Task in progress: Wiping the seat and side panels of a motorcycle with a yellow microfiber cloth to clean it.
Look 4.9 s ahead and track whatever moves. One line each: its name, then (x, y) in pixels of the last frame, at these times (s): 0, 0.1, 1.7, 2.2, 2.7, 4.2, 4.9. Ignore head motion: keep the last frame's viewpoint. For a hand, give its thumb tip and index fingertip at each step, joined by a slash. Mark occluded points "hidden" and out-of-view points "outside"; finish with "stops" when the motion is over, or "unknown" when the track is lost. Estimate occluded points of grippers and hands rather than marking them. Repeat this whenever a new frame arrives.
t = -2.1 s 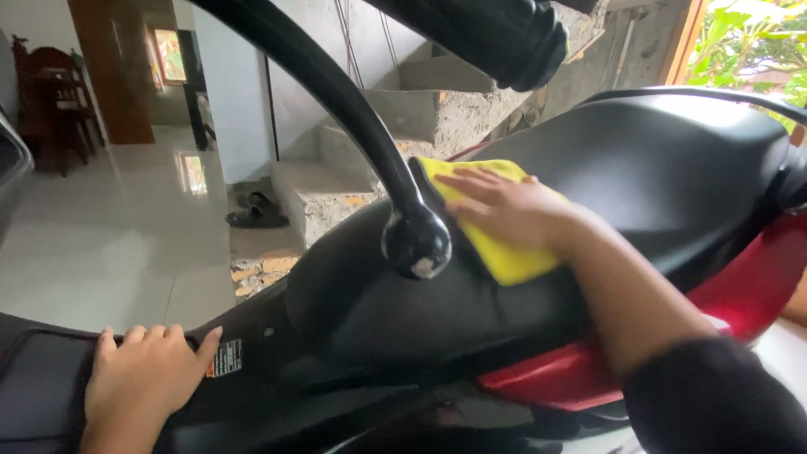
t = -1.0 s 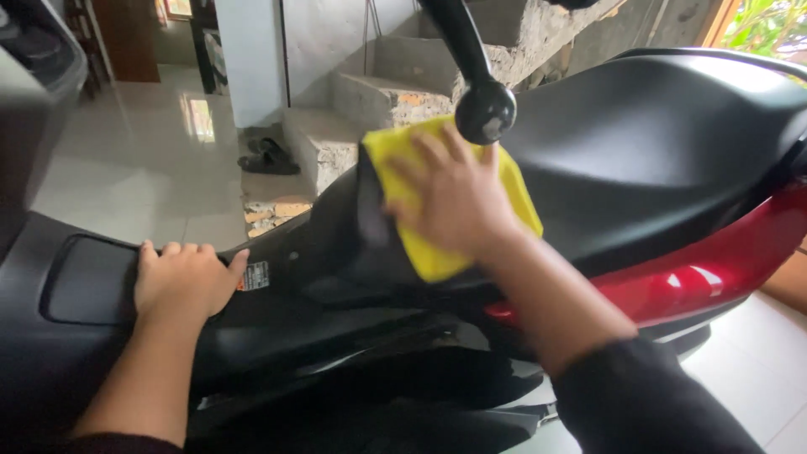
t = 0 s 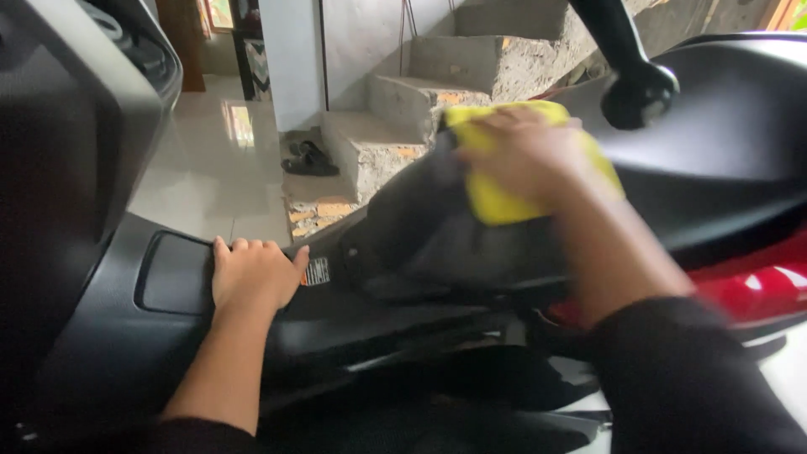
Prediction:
yellow microfiber cloth: (530, 164) (492, 181) (650, 187) (625, 192) (463, 249) (355, 376) outside
right hand: (456, 155)/(469, 125) (418, 194)/(431, 153) (591, 164)/(595, 135) (563, 170)/(576, 138) (394, 274)/(403, 216) (302, 411)/(307, 359) outside

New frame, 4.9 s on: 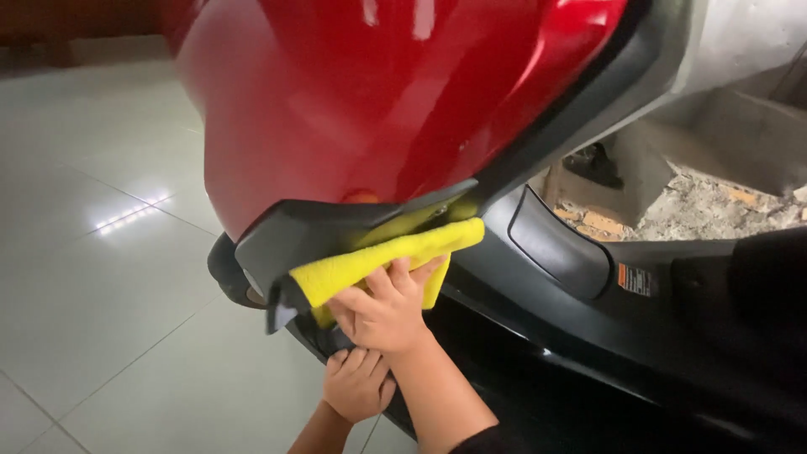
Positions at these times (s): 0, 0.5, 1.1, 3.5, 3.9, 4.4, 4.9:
yellow microfiber cloth: (376, 267) (414, 258) (403, 262) outside outside outside outside
left hand: (386, 369)/(385, 367) (387, 370)/(389, 357) (387, 369)/(385, 368) (553, 370)/(538, 321) (711, 436)/(732, 379) (697, 426)/(727, 379) (704, 429)/(736, 382)
right hand: (343, 290)/(344, 298) (360, 281)/(375, 239) (344, 294)/(376, 242) outside outside outside outside

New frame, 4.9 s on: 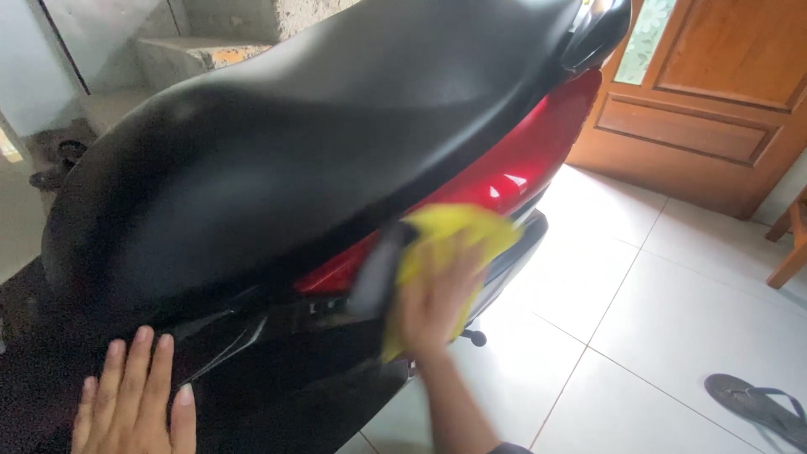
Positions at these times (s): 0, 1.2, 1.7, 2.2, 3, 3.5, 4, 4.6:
yellow microfiber cloth: (439, 271) (451, 258) (554, 219) (579, 127) (544, 99) (317, 148) (392, 157) (452, 86)
left hand: (184, 390)/(164, 338) (192, 393)/(173, 341) (198, 395)/(180, 344) (200, 397)/(183, 347) (196, 388)/(175, 339) (178, 369)/(166, 326) (35, 260)/(33, 266) (41, 271)/(48, 259)
right hand: (417, 278)/(428, 240) (419, 270)/(443, 230) (530, 205)/(554, 174) (565, 137)/(562, 112) (476, 91)/(496, 60) (256, 185)/(237, 115) (316, 190)/(322, 116) (376, 75)/(390, 51)

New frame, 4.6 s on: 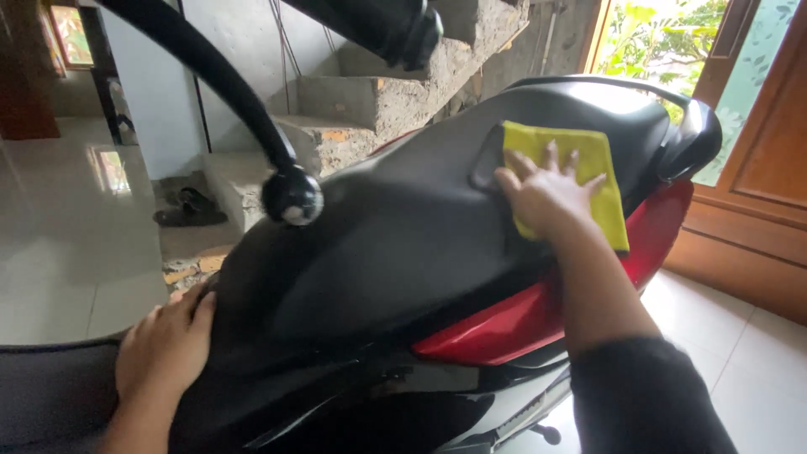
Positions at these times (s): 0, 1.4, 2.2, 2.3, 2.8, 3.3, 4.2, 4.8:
yellow microfiber cloth: (557, 184) (527, 191) (506, 214) (540, 198) (344, 284) (484, 208) (419, 207) (502, 207)
left hand: (210, 295)/(209, 286) (207, 288)/(191, 289) stops
right hand: (495, 171)/(502, 151) (466, 179)/(477, 156) (425, 210)/(437, 169) (468, 183)/(485, 158) (299, 331)/(284, 276) (416, 192)/(437, 176) (368, 200)/(378, 182) (444, 190)/(462, 168)

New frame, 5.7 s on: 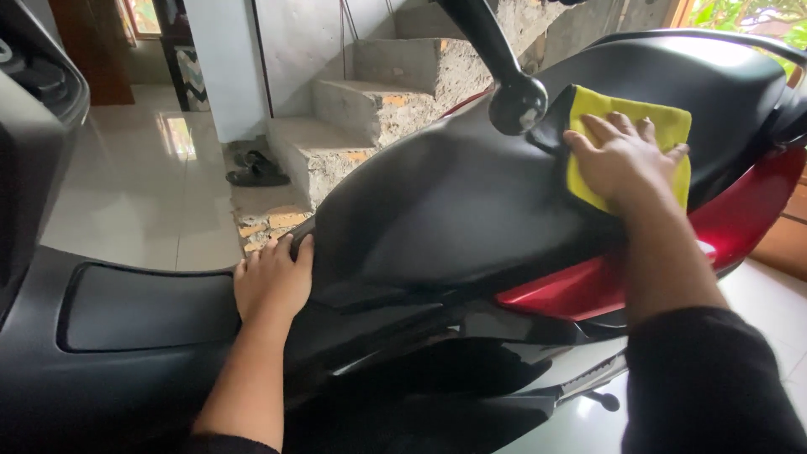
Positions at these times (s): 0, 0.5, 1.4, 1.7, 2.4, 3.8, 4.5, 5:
yellow microfiber cloth: (624, 151) (416, 254) (524, 207) (662, 134) (669, 123) (464, 153) (548, 122) (694, 98)
left hand: (309, 238)/(289, 236) (307, 235)/(285, 237) (303, 239)/(294, 244) (304, 238)/(294, 245) (305, 239)/(291, 244) (302, 239)/(285, 237) (298, 244)/(285, 245) (287, 246)/(280, 248)
right hand: (561, 129)/(582, 114) (389, 300)/(367, 252) (491, 232)/(493, 177) (607, 125)/(620, 106) (631, 141)/(631, 117) (441, 163)/(427, 131) (508, 132)/(513, 112) (631, 114)/(649, 95)

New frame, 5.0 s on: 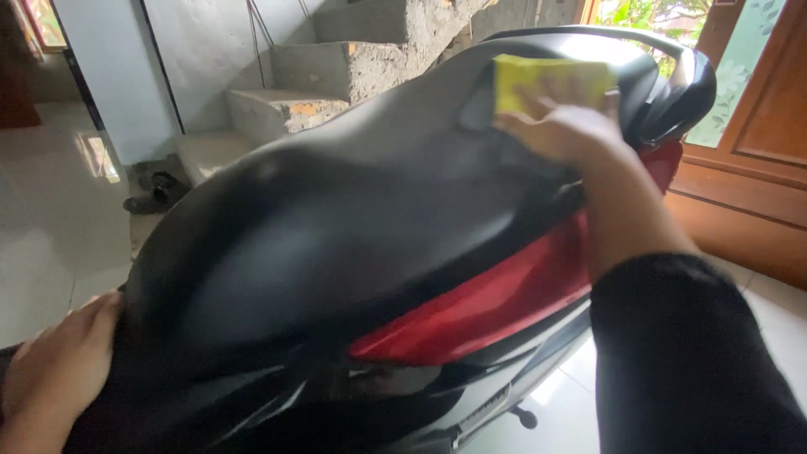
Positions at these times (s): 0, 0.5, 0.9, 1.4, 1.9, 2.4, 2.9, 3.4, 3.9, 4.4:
yellow microfiber cloth: (552, 95) (437, 122) (549, 99) (343, 192) (492, 172) (497, 180) (497, 167) (612, 93) (452, 206) (385, 130)
left hand: (112, 299)/(118, 298) (103, 294)/(113, 299) (108, 296)/(109, 304) (90, 304)/(97, 342) (118, 305)/(100, 312) (114, 315)/(105, 318) (116, 325)/(99, 312) (69, 314)/(80, 290) (164, 198)/(199, 229) (182, 186)/(174, 216)
right hand: (489, 116)/(515, 93) (420, 155)/(406, 134) (484, 115)/(510, 83) (292, 199)/(302, 146) (442, 174)/(464, 142) (446, 175)/(468, 142) (446, 160)/(466, 135) (575, 89)/(599, 60) (414, 213)/(399, 155) (336, 113)/(357, 114)

